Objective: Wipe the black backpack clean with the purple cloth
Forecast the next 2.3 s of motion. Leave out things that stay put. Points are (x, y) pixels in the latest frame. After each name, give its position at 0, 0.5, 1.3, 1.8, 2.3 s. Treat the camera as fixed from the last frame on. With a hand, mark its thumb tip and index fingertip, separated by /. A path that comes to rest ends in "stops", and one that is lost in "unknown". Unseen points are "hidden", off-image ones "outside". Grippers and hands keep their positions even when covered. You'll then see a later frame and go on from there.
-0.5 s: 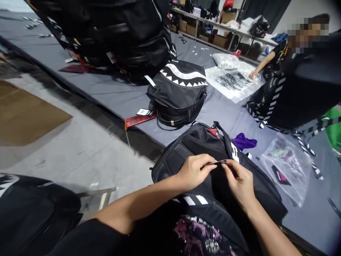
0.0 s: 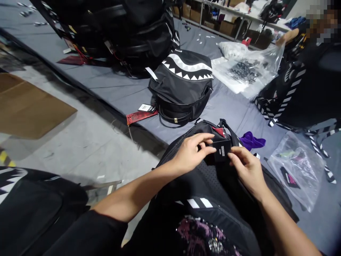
black backpack with white shark teeth: (218, 185) (216, 184) (205, 178) (202, 170) (212, 182)
small black and pink tag: (222, 150) (229, 143) hidden hidden hidden
left hand: (212, 148)/(214, 141) (205, 156)/(209, 143) (195, 154)/(194, 139) (193, 151)/(189, 131) (192, 151)/(190, 138)
right hand: (229, 155)/(227, 153) (234, 148)/(233, 149) (210, 145)/(207, 151) (198, 138)/(196, 141) (264, 167)/(261, 165)

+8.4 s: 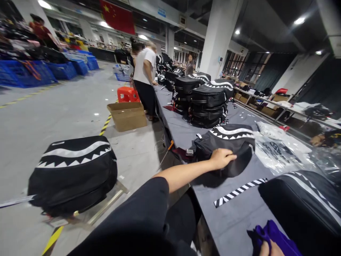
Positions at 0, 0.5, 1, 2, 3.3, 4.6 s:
black backpack with white shark teeth: (226, 149) (213, 197) (206, 188) (231, 238) (226, 231) (233, 221)
left hand: (234, 155)/(228, 159) (182, 172)/(184, 173) (213, 244)/(224, 217) outside (271, 252)/(266, 243) (265, 239)/(261, 237)

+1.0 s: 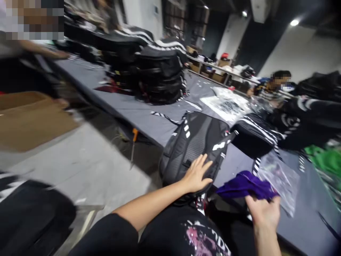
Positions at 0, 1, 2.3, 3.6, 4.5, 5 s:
black backpack with white shark teeth: (194, 153) (223, 172) (218, 171) (221, 163) (220, 161) (219, 161)
purple cloth: (248, 186) (281, 200) hidden hidden (249, 167) (249, 171)
left hand: (212, 183)/(215, 164) (238, 204)/(246, 195) (245, 166)/(241, 163) (241, 161)/(238, 162) (241, 162)/(236, 163) (242, 164)/(236, 164)
right hand: (286, 195)/(268, 183) (304, 191)/(288, 189) unknown

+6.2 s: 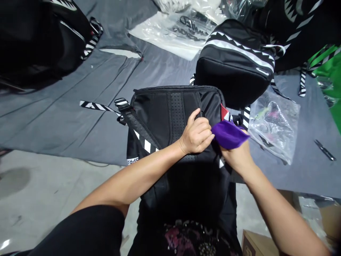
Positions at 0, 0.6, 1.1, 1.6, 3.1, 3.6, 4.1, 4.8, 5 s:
black backpack with white shark teeth: (177, 146) (178, 147) (182, 148) (181, 144) (181, 144) (181, 165) (195, 198) (191, 201) (194, 190)
purple cloth: (229, 134) (225, 133) (228, 129) (241, 156) (237, 144) hidden hidden (214, 185) (205, 168)
left hand: (212, 136)/(207, 137) (212, 136)/(210, 134) (214, 137)/(211, 134) (213, 137)/(209, 135) (231, 160)/(225, 149) (204, 158)/(198, 141) (204, 189)/(200, 180) (172, 166)/(185, 143) (182, 151)/(196, 105)
right hand: (220, 138)/(217, 134) (218, 137)/(213, 137) (220, 137)/(217, 137) (228, 149)/(226, 148) (222, 150)/(226, 135) unknown

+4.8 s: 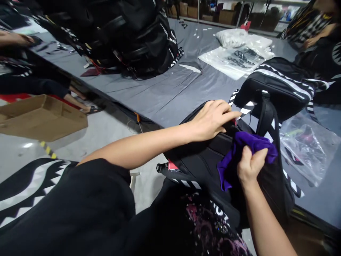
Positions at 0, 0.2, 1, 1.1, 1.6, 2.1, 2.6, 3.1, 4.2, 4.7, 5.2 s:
black backpack with white shark teeth: (221, 164) (222, 161) (222, 157) (223, 157) (220, 158) (222, 156) (216, 157) (219, 155) stops
purple cloth: (244, 151) (241, 139) (237, 135) (238, 134) (226, 126) (229, 126) (256, 137) (243, 117) hidden (231, 129) (229, 127)
left hand: (225, 127)/(237, 116) (225, 129)/(248, 99) (222, 127)/(240, 107) (223, 127)/(239, 107) (215, 121)/(238, 107) (219, 124)/(240, 104) (221, 125)/(238, 105) (220, 129)/(234, 103) (222, 125)/(229, 105) (220, 121)/(227, 107) (221, 122)/(227, 107)
right hand: (245, 145)/(248, 142) (231, 140)/(232, 137) (234, 138)/(236, 134) (235, 138)/(236, 134) (219, 132)/(217, 134) (226, 133)/(225, 129) (256, 120)/(277, 113) (224, 130)/(233, 104) unknown

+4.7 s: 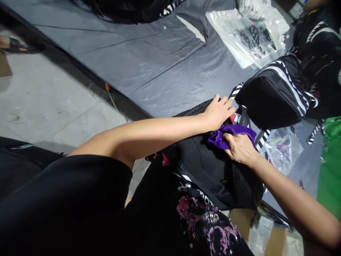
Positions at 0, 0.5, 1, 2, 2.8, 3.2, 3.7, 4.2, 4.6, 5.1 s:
black backpack with white shark teeth: (210, 155) (210, 155) (210, 151) (211, 152) (209, 151) (209, 149) (213, 159) (217, 165) (215, 162) (218, 162)
purple cloth: (232, 136) (230, 133) (229, 130) (230, 128) (234, 128) (236, 128) (240, 130) (243, 137) (243, 135) (248, 137)
left hand: (222, 123)/(233, 109) (221, 125)/(233, 109) (225, 116)/(232, 110) (224, 119)/(232, 110) (221, 118)/(232, 110) (226, 116)/(232, 110) (210, 123)/(235, 106) (210, 125)/(237, 105) (212, 119)/(235, 105) (211, 118)/(232, 102)

